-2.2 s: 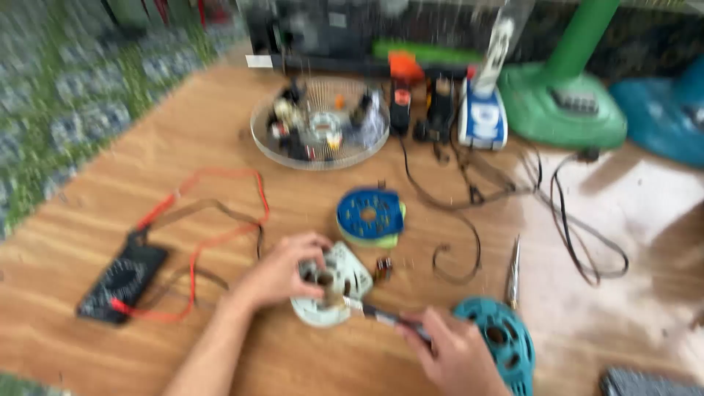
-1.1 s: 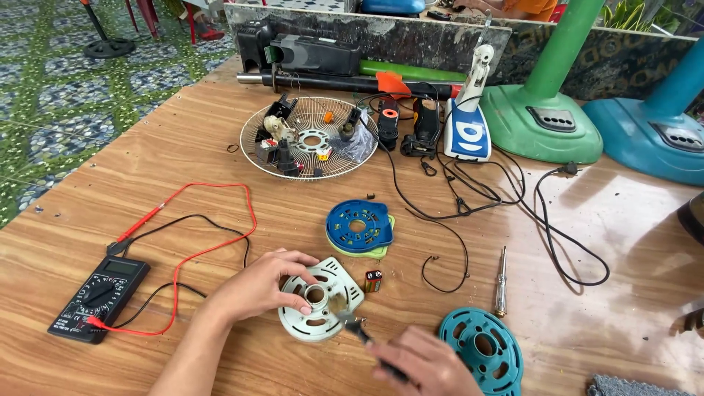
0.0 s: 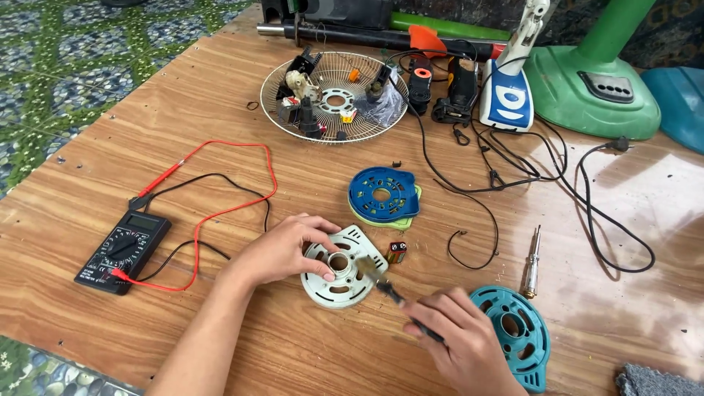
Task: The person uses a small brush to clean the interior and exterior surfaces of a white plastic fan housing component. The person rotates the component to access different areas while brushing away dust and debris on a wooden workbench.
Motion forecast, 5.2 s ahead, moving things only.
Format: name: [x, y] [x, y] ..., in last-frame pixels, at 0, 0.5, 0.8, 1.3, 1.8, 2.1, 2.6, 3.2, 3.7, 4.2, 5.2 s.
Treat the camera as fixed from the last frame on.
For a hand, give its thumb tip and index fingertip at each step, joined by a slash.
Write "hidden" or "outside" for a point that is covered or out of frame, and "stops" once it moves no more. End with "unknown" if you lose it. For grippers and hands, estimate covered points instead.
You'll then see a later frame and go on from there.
small black-handled brush: [398, 299] [400, 311] [401, 307] [407, 301] [404, 313] [414, 311] [408, 301] [412, 316] [411, 316] [408, 312] [402, 308]
right hand: [403, 327]/[402, 307] [416, 331]/[408, 318] [408, 334]/[409, 317] [413, 325]/[413, 309] [410, 336]/[407, 320] [421, 333]/[417, 318] [415, 326]/[414, 309] [428, 339]/[421, 322] [425, 337]/[418, 322] [422, 334]/[416, 319] [408, 331]/[404, 314]

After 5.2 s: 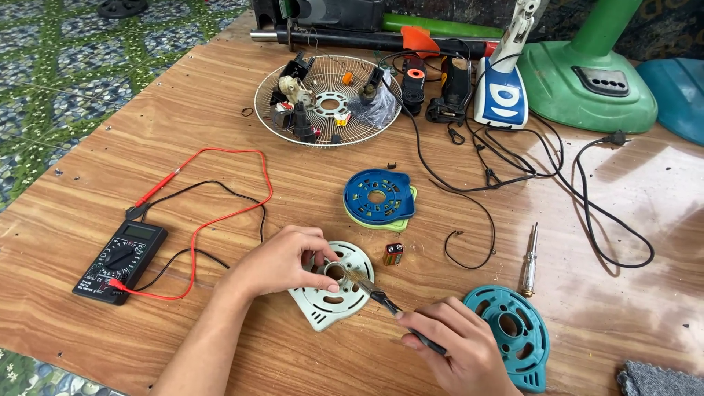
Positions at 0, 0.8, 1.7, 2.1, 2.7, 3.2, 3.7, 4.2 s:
small black-handled brush: [396, 311] [395, 320] [398, 320] [408, 312] [417, 314] [404, 312] [410, 305] [405, 291]
left hand: [336, 291]/[337, 267] [338, 288]/[342, 264] [342, 286]/[339, 262] [341, 285]/[340, 261] [342, 285]/[339, 261] [342, 285]/[339, 261] [321, 278]/[347, 264] [322, 281]/[339, 259]
right hand: [403, 335]/[398, 318] [398, 350]/[396, 332] [406, 343]/[403, 329] [416, 327]/[412, 317] [433, 328]/[426, 317] [421, 330]/[412, 316] [422, 323]/[418, 309] [424, 313]/[414, 296]

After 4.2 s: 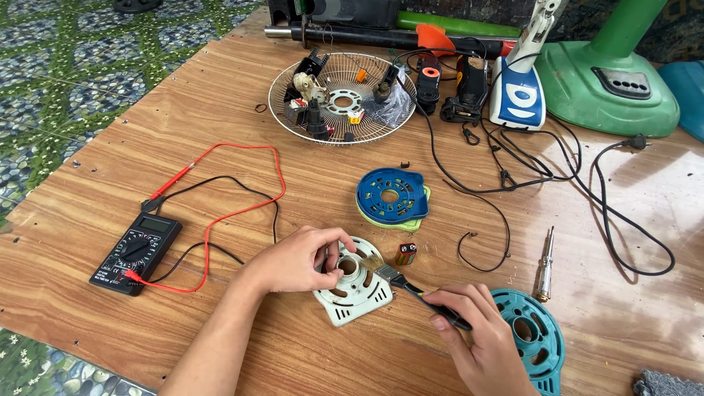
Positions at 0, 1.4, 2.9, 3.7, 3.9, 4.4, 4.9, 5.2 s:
small black-handled brush: [418, 293] [421, 300] [418, 294] [413, 312] [409, 308] [413, 313] [407, 294] [405, 310]
left hand: [334, 280]/[351, 258] [346, 285]/[354, 269] [340, 292]/[358, 270] [343, 294]/[355, 270] [344, 292]/[354, 268] [344, 297]/[349, 272] [347, 298]/[350, 274] [348, 298]/[342, 272]
right hand: [437, 316]/[427, 298] [438, 324]/[432, 308] [429, 321]/[424, 303] [428, 332]/[420, 318] [423, 332]/[415, 316] [423, 338]/[414, 319] [423, 323]/[410, 302] [419, 337]/[409, 316]

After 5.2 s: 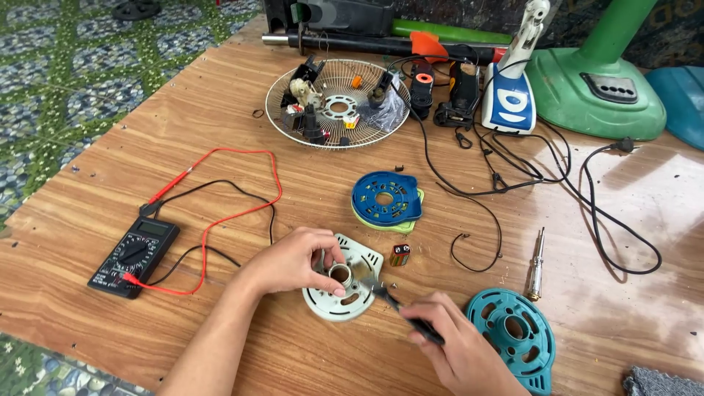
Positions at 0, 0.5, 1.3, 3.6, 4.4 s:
white plastic fan housing: [341, 278] [341, 279] [343, 276] [348, 291] [342, 267]
small black-handled brush: [398, 307] [403, 310] [406, 314] [431, 319] [401, 276]
left hand: [343, 297]/[337, 271] [337, 295]/[349, 270] [339, 291]/[350, 268] outside [333, 278]/[363, 260]
right hand: [412, 333]/[402, 313] [417, 333]/[412, 320] [425, 334]/[420, 318] [462, 310]/[451, 308] [418, 289]/[412, 277]

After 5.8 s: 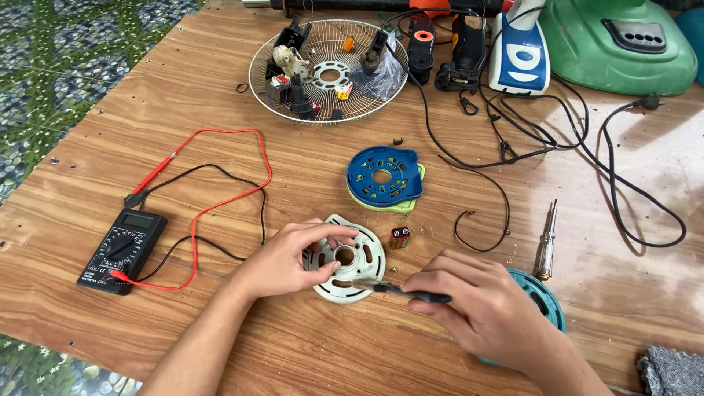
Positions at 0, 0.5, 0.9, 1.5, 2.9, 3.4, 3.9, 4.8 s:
small black-handled brush: [400, 290] [370, 286] [389, 281] [378, 285] [395, 271] [406, 264] [407, 263] [396, 270]
left hand: [336, 266]/[356, 235] [327, 245]/[352, 235] [328, 245]/[352, 236] [331, 250]/[352, 237] [325, 250]/[350, 241] stops
right hand: [410, 302]/[407, 290] [389, 304]/[377, 285] [408, 290]/[400, 276] [397, 295]/[388, 286] [414, 276]/[415, 269] [427, 264]/[428, 256] [427, 269]/[427, 257] [417, 275]/[411, 269]

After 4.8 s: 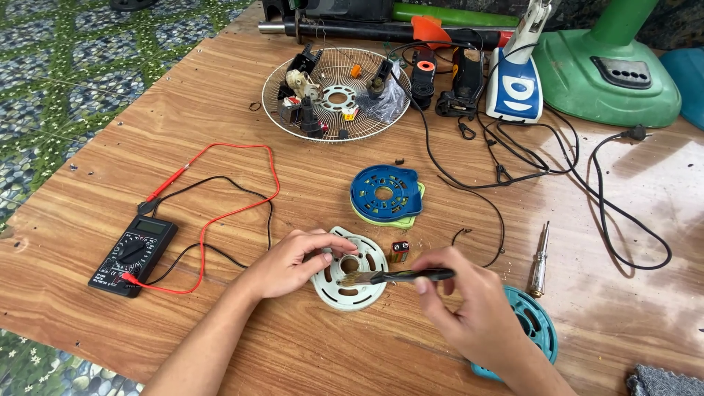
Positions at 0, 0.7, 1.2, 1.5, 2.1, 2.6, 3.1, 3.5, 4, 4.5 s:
small black-handled brush: [398, 276] [395, 285] [408, 276] [406, 273] [407, 278] [413, 267] [408, 279] [407, 282] [406, 282] [418, 267]
left hand: [329, 258]/[355, 250] [332, 249]/[353, 243] [333, 250]/[353, 244] [333, 251]/[354, 243] [332, 251]/[353, 243] [330, 252]/[353, 243] [330, 253]/[352, 243] [331, 253]/[352, 244] [329, 255]/[352, 243] [333, 320]/[345, 217]
right hand: [418, 281]/[412, 276] [412, 287]/[411, 278] [425, 281]/[424, 278] [427, 286]/[421, 273] [425, 289]/[420, 277] [426, 282]/[425, 270] [419, 290]/[421, 281] [418, 290]/[419, 283] [421, 290]/[420, 281] [437, 278]/[434, 270]

